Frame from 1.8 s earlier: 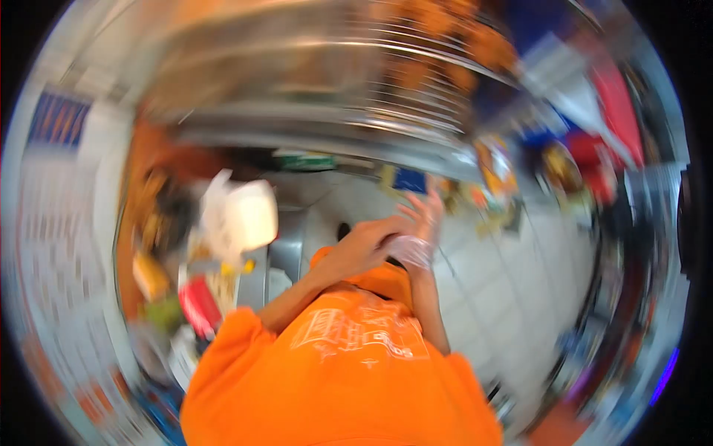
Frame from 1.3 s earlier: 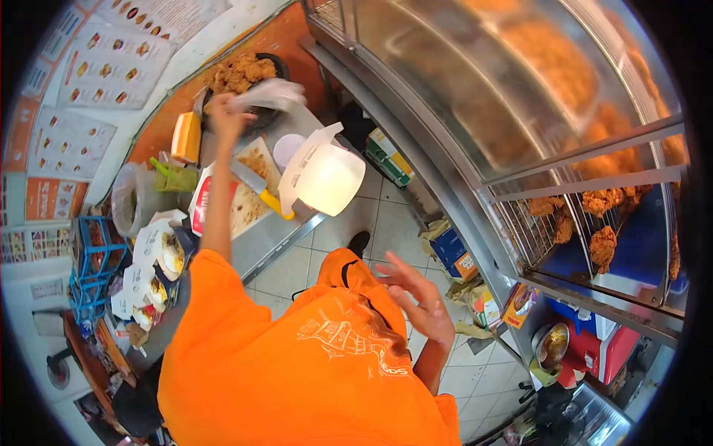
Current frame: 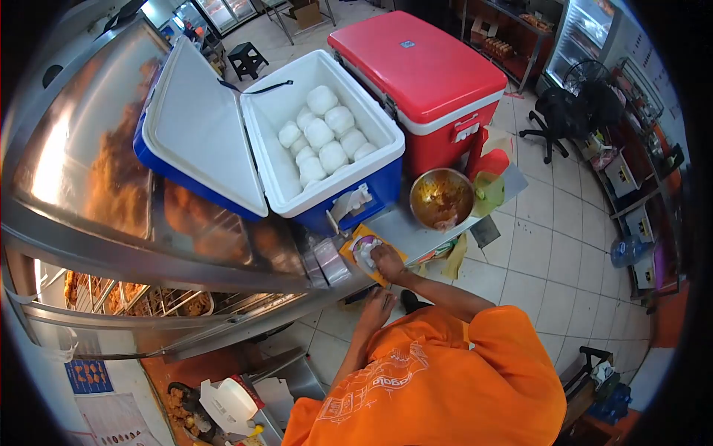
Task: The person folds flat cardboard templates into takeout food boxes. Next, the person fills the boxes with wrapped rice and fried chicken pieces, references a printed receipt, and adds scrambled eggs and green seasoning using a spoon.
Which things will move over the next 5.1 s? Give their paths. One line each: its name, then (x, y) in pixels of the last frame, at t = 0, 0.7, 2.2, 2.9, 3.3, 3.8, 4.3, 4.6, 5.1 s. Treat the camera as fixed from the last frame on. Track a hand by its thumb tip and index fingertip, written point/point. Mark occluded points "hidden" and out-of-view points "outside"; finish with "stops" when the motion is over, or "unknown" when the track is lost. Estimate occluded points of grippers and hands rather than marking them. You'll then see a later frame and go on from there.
left hand: (396, 298)/(391, 292) (393, 282)/(386, 271) (371, 265)/(364, 248) (355, 272)/(341, 256) (342, 274)/(346, 263) (353, 273)/(350, 262) (326, 264)/(326, 251) (355, 273)/(360, 271) (363, 276)/(372, 275)
right hand: (376, 261)/(373, 254) (377, 259)/(372, 257) (395, 225)/(406, 205) (386, 237)/(388, 210) (391, 234)/(379, 217) (438, 220)/(442, 212) (374, 280)/(374, 278) (382, 269)/(381, 270) (372, 278)/(381, 280)

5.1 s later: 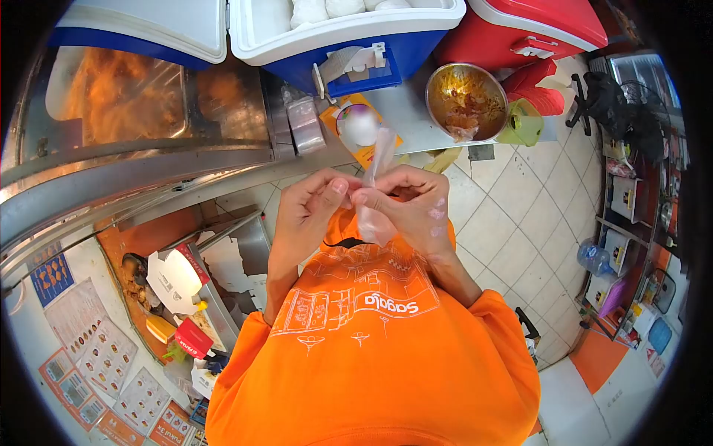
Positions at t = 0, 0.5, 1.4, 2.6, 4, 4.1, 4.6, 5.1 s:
red cooler lid: (546, 16) (546, 16) (546, 16) (546, 16) (546, 16) (546, 16) outside outside
left hand: (345, 184)/(358, 182) (365, 205)/(365, 204) (357, 241)/(354, 220) (264, 224)/(255, 217) (335, 245)/(339, 238) (360, 257)/(368, 251) outside outside
right hand: (357, 192)/(369, 197) (359, 211)/(387, 216) (581, 419)/(576, 409) (261, 190)/(261, 200) (402, 174)/(385, 159) (449, 196)/(443, 166) unknown

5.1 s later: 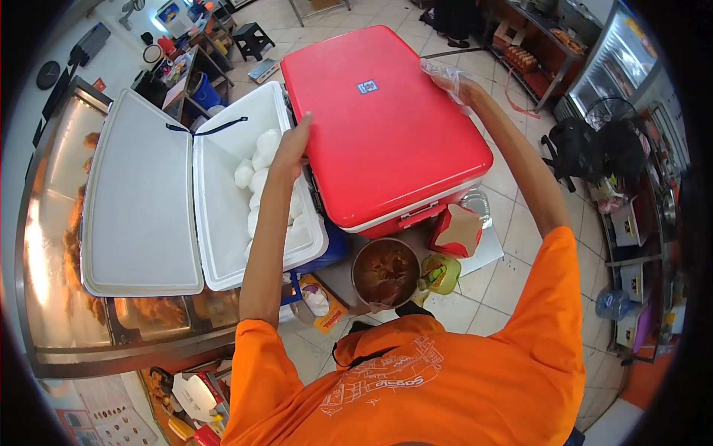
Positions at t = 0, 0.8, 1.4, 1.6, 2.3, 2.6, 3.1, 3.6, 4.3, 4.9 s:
red cooler lid: (384, 123) (510, 74) (496, 65) (496, 65) (496, 65) (502, 43) (397, 40) (263, 270) stops
paper-wrapped rice ball: hidden (422, 160) (425, 156) (351, 131) (304, 245) (323, 280) (274, 360) (246, 444) (220, 420) (195, 436)
paper-wrapped rice ball: hidden hidden hidden hidden (512, 81) (620, 89) (578, 111) (227, 417) (208, 400) (205, 400)
left hand: (310, 114)/(317, 130) (422, 178)/(418, 148) (421, 179)/(424, 143) (365, 136)/(349, 111) (274, 248)/(289, 226) (291, 284)/(309, 262) (258, 368)/(271, 344) outside/(242, 438) (216, 423)/(220, 416) (193, 436)/(194, 435)
right hand: (422, 58)/(420, 76) (573, 61)/(585, 48) (573, 69)/(588, 62) (399, 144)/(394, 125) (498, 86)/(507, 55) (634, 76)/(625, 63) (502, 103)/(513, 86) (210, 393)/(198, 381) (213, 407)/(203, 403) (186, 434)/(190, 432)

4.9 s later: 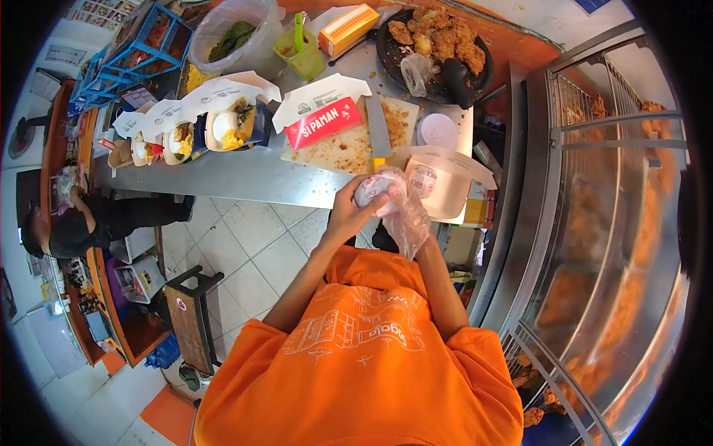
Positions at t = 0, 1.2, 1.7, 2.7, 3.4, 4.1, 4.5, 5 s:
paper-wrapped rice ball: (379, 192) (297, 142) stops
red and white takeout box: (323, 116) (309, 129) (314, 124) stops
printed receipt: hidden hidden (609, 422) (567, 362) (549, 372) (554, 360) (551, 355) (548, 363)
left hand: (383, 196)/(378, 179) (286, 154)/(281, 146) (511, 241)/(494, 240) (534, 381)/(582, 344) (522, 385)/(571, 358) (528, 373)/(576, 347) (525, 372)/(572, 337) (527, 376)/(573, 346)
right hand: (394, 183)/(387, 171) (335, 140)/(338, 130) unknown

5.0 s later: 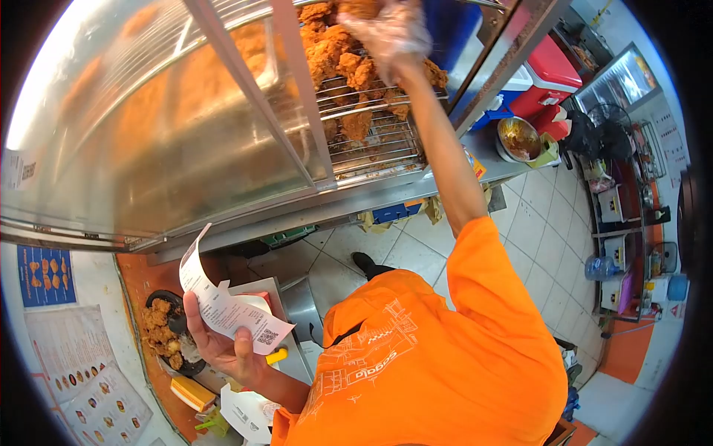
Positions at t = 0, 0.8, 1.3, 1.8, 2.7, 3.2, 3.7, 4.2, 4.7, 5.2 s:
red and white takeout box: (252, 307) (252, 307) (252, 307) (252, 307) (252, 307) (255, 307) (250, 311) (242, 372) (239, 380) (239, 380)
red and white takeout box: (248, 413) (248, 413) (248, 413) (248, 413) (248, 413) (248, 413) (268, 417) stops
printed receipt: (225, 301) (220, 304) (210, 319) outside outside (285, 431) (288, 433) (299, 443) outside outside
fried chicken piece: (359, 9) (410, 77) (439, 87) (271, 312) (248, 335) (237, 375) stops
fried chicken piece: (432, 76) (389, 82) (406, 103) (278, 337) (266, 401) stops
left hand: (246, 331)/(187, 296) (239, 327)/(186, 292) (227, 341)/(178, 314) outside outside (283, 434)/(290, 431) (289, 431)/(297, 429) (299, 444)/(294, 442) outside outside
right hand: (356, 7)/(373, 16) (390, 104)/(397, 60) (461, 85)/(427, 61) (242, 343)/(242, 345) (246, 377)/(235, 363) (242, 295)/(240, 280) (227, 295)/(227, 289) (224, 361)/(227, 352) outside outside

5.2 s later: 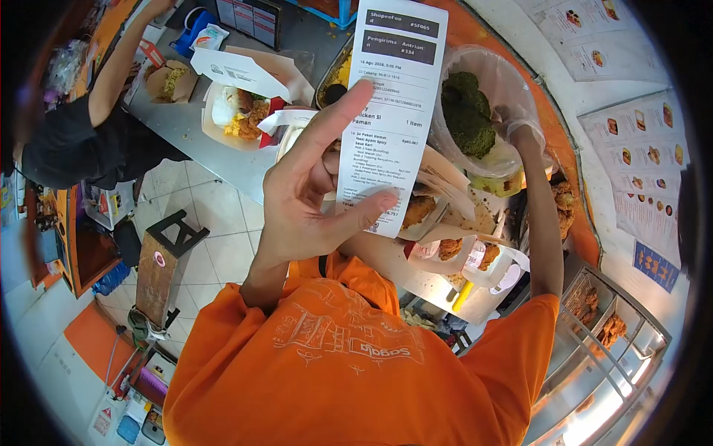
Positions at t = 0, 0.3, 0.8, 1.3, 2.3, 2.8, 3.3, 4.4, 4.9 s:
printed receipt: (390, 117) (386, 110) (366, 103) (376, 123) (483, 239) (489, 256) (482, 281) (89, 115) (103, 107)
dark spoon: (486, 118) (481, 116) (473, 134) (516, 120) (450, 268) (481, 282) (491, 284) hidden hidden
left hand: (389, 195)/(361, 90) (390, 188)/(357, 81) (385, 185)/(328, 77) (386, 202)/(337, 93) (470, 280)/(483, 203) (472, 293)/(492, 230) (470, 317)/(477, 259) (91, 127)/(85, 115) (101, 118)/(97, 112)
right hand: (500, 121)/(502, 119) (489, 117)/(487, 114) (477, 136)/(479, 142) (523, 147)/(517, 152) (452, 290)/(452, 288) (472, 300)/(472, 296) (484, 303)/(486, 299) outside outside

